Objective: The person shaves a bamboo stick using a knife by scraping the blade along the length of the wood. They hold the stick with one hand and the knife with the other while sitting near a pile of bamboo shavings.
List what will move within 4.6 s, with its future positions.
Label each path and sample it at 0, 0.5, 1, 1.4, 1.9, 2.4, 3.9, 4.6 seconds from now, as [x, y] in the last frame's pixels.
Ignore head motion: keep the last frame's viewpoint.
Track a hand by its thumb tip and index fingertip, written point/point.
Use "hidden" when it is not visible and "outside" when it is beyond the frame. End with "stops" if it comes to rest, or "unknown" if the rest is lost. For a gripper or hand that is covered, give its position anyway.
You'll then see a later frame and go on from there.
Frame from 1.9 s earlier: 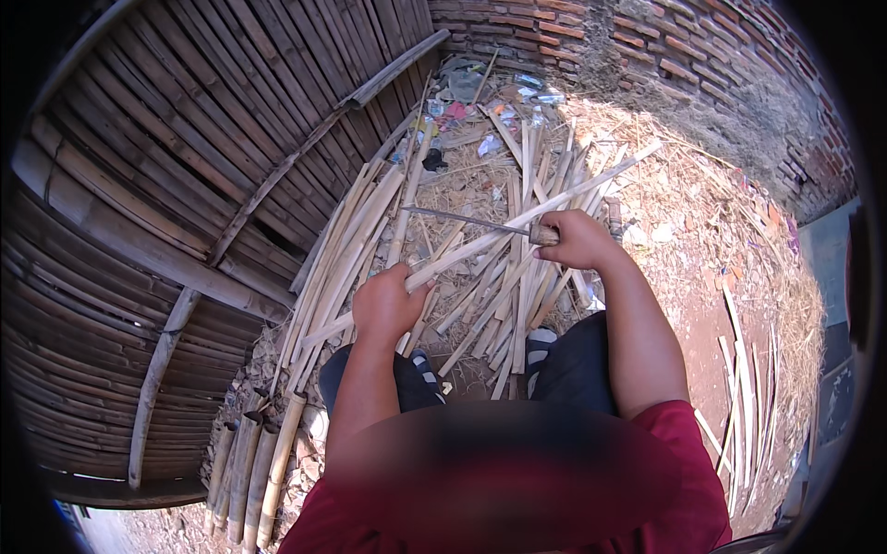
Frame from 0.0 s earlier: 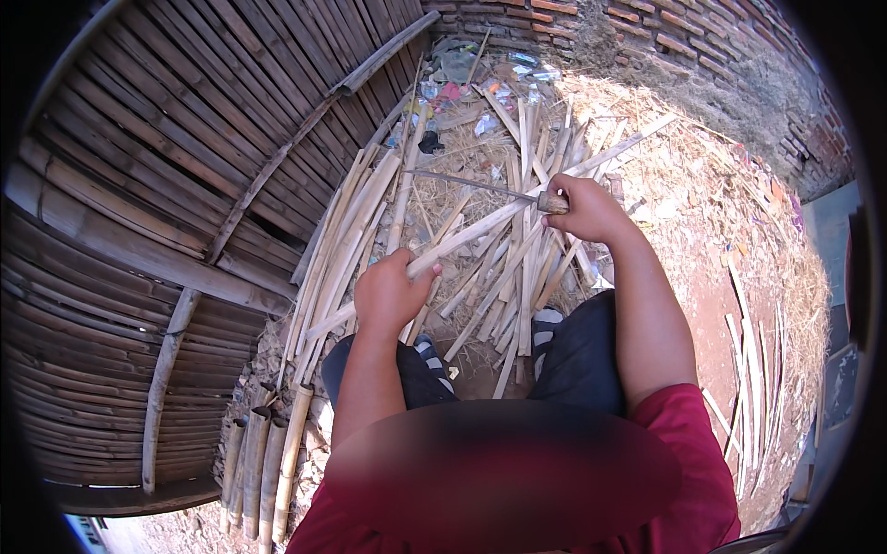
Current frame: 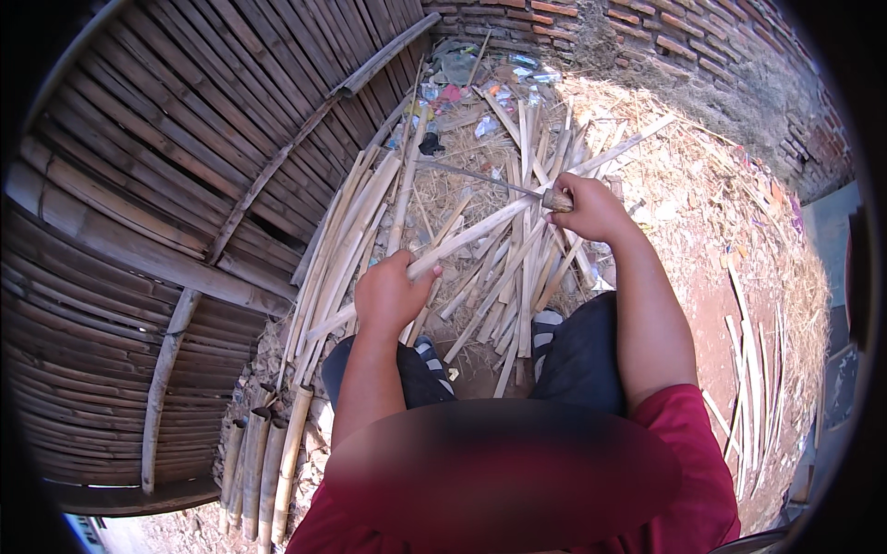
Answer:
long pale bamboo strip: [499, 217] [500, 220] [503, 223] [502, 227] [502, 236] [501, 237] [499, 223] [496, 197]
long knife with wooden handle: [502, 184] [492, 195] [496, 198] [497, 201] [499, 202] [498, 202] [483, 205] [496, 164]
right hand: [553, 219]/[561, 193] [547, 226]/[545, 187] [549, 229]/[546, 193] [551, 232]/[548, 199] [551, 233]/[553, 205] [552, 233]/[552, 207] [549, 229]/[544, 203] [553, 201]/[559, 165]

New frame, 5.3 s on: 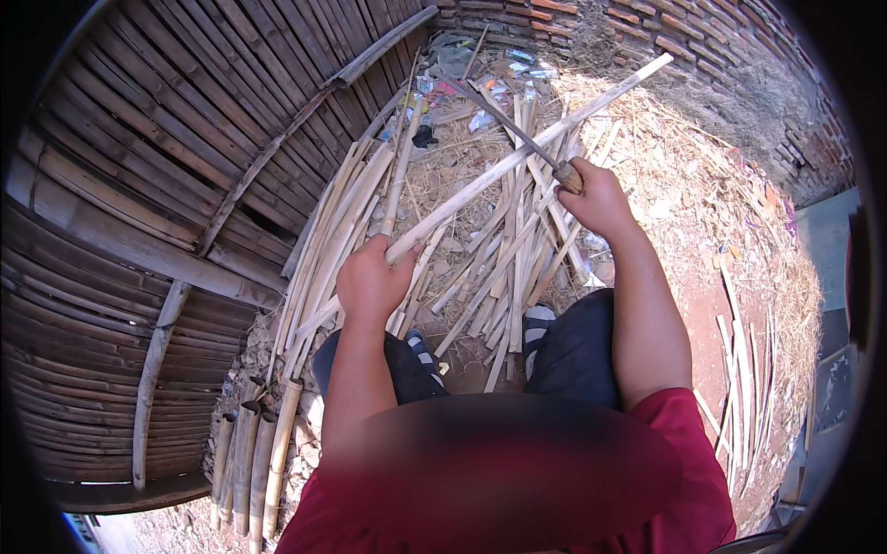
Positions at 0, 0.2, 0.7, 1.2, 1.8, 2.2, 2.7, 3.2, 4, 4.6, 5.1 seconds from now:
long pale bamboo strip: [488, 177] [492, 187] [499, 192] [495, 184] [487, 196] [489, 200] [486, 209] [488, 223] [486, 233] [487, 249] [493, 240]
long knife with wooden handle: [521, 134] [459, 216] [483, 181] [542, 129] [544, 128] [485, 183] [482, 192] [477, 205] [469, 217] [475, 228] [476, 205]
left hand: [418, 249]/[393, 252] [420, 255]/[394, 259] [426, 256]/[402, 259] [425, 253]/[399, 259] [425, 256]/[397, 262] [423, 260]/[395, 266] [428, 261]/[400, 267] [434, 267]/[406, 265] [438, 272]/[410, 272] stops
right hand: [562, 193]/[567, 176] [532, 225]/[532, 208] [546, 215]/[547, 195] [569, 188]/[578, 177] [571, 189]/[580, 179] [544, 218]/[544, 198] [539, 224]/[543, 203] [535, 233]/[540, 214] [533, 244]/[538, 224] [526, 251]/[529, 224] [526, 238]/[536, 219]

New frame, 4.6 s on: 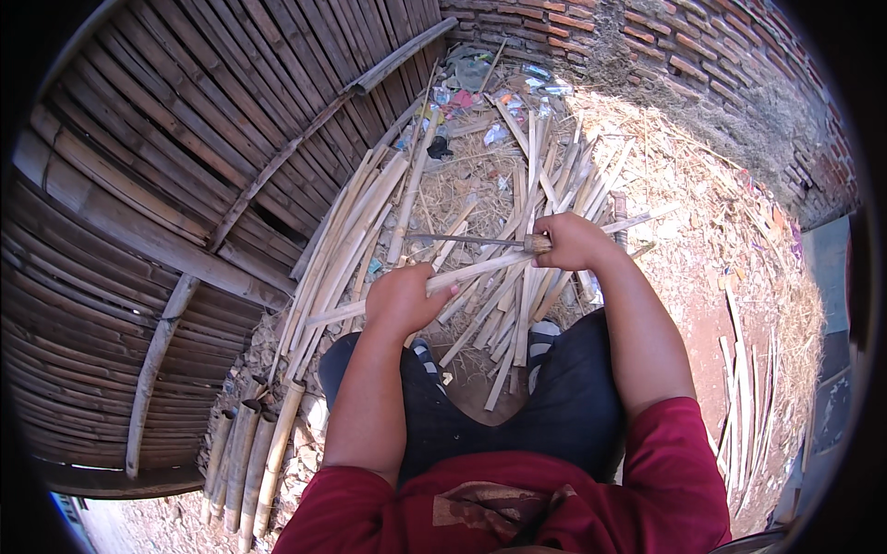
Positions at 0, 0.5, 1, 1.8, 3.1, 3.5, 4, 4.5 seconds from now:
long pale bamboo strip: [499, 262] [505, 253] [504, 242] [502, 208] [513, 189] [519, 205] [520, 207] [517, 213]
long knife with wooden handle: [488, 241] [489, 219] [492, 213] [552, 152] [499, 176] [580, 114] [582, 112] [576, 115]
left hand: [456, 291]/[429, 285] [453, 287]/[426, 281] [448, 279]/[417, 276] [436, 262]/[407, 265] [440, 256]/[413, 262] [451, 259]/[420, 253] [354, 456]/[342, 378] [333, 487]/[304, 401]
right hand: [536, 266]/[541, 239] [537, 253]/[547, 234] [539, 245]/[549, 218] [567, 209]/[582, 197] [545, 227]/[551, 208] [559, 188]/[563, 184] stops

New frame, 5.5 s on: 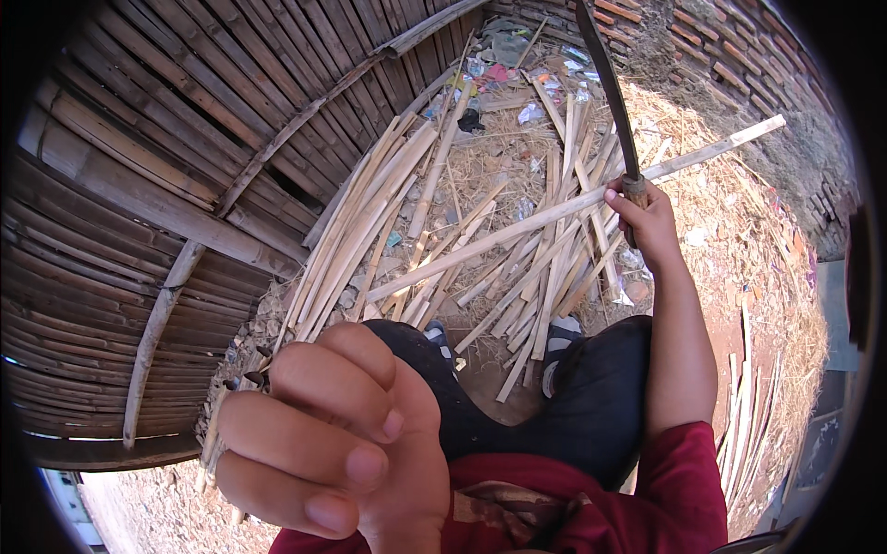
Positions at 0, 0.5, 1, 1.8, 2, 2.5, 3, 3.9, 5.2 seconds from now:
long pale bamboo strip: [582, 202] [581, 204] [582, 205] [579, 209] [582, 209] [578, 212] [584, 204] [556, 196] [526, 205]
long knife with wooden handle: [618, 111] [614, 112] [609, 116] [607, 116] [608, 117] [596, 117] [587, 117] [548, 138] [556, 166]
left hand: outside/[342, 524] [407, 497]/[365, 482] outside/[384, 484] outside/[363, 459] [408, 519]/[394, 436] [441, 531]/[419, 408] [538, 255]/[500, 194] [493, 243]/[469, 230] [487, 245]/[458, 246]
right hand: [605, 193]/[610, 188] [604, 196]/[607, 192] [601, 199]/[607, 194] [601, 199]/[605, 194] [601, 199]/[606, 194] [598, 202]/[603, 197] [593, 204]/[596, 198] [580, 221]/[586, 190] [596, 223]/[605, 210]

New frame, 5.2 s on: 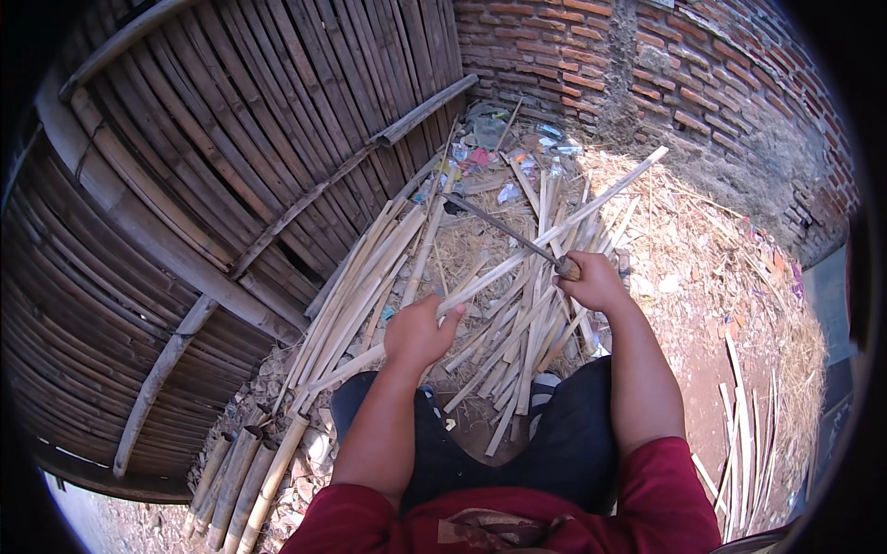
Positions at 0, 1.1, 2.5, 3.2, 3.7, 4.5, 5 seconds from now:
long pale bamboo strip: [495, 273] [498, 282] [499, 296] [500, 304] [497, 318] [501, 284] [503, 281]
long knife with wooden handle: [520, 238] [497, 265] [499, 276] [503, 283] [502, 293] [512, 257] [521, 246]
left hand: [462, 308]/[440, 311] [473, 313]/[446, 319] [477, 327]/[448, 324] [479, 334]/[449, 329] [481, 338]/[453, 333] [468, 313]/[445, 318] [467, 311]/[444, 315]
right hand: [557, 282]/[565, 270] [544, 304]/[548, 284] [546, 314]/[551, 289] [549, 317]/[556, 297] [547, 322]/[556, 304] [560, 292]/[562, 270] [565, 286]/[569, 270]

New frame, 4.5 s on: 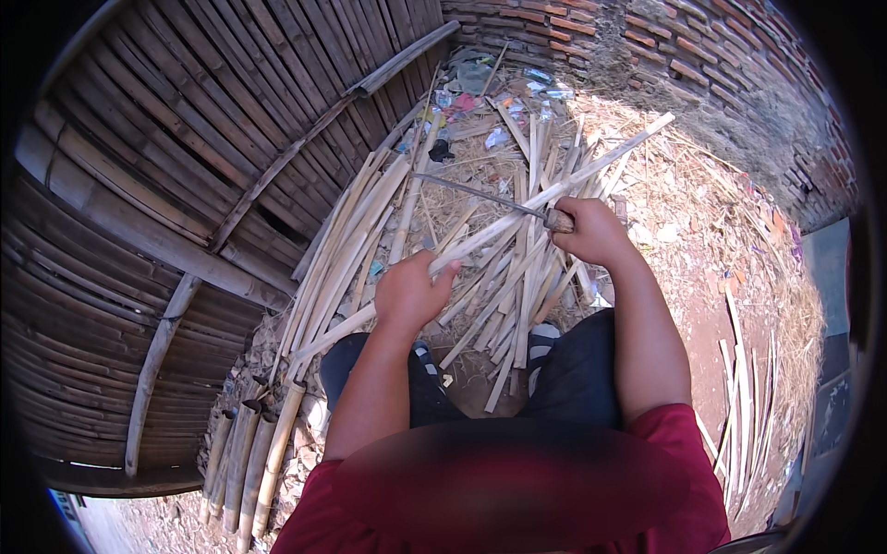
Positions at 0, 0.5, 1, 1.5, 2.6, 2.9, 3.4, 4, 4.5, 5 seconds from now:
long pale bamboo strip: [491, 231] [493, 228] [493, 224] [492, 225] [492, 230] [491, 236] [488, 250] [484, 255] [483, 264] [491, 254]
long knife with wooden handle: [502, 202] [511, 190] [506, 190] [517, 178] [493, 209] [494, 218] [490, 227] [484, 235] [478, 251] [493, 229]
left hand: [457, 264]/[432, 271] [455, 262]/[431, 267] [456, 261]/[431, 264] [456, 261]/[432, 265] [455, 264]/[431, 272] [460, 269]/[432, 275] [464, 277]/[434, 281] [466, 279]/[435, 282] [471, 285]/[439, 286] [467, 277]/[439, 282]
right hand: [556, 238]/[557, 215] [561, 232]/[565, 215] [558, 233]/[560, 216] [564, 229]/[566, 213] [550, 242]/[555, 224] [547, 247]/[551, 225] [544, 257]/[550, 235] [541, 262]/[545, 241] [533, 271]/[538, 249] [553, 254]/[556, 231]

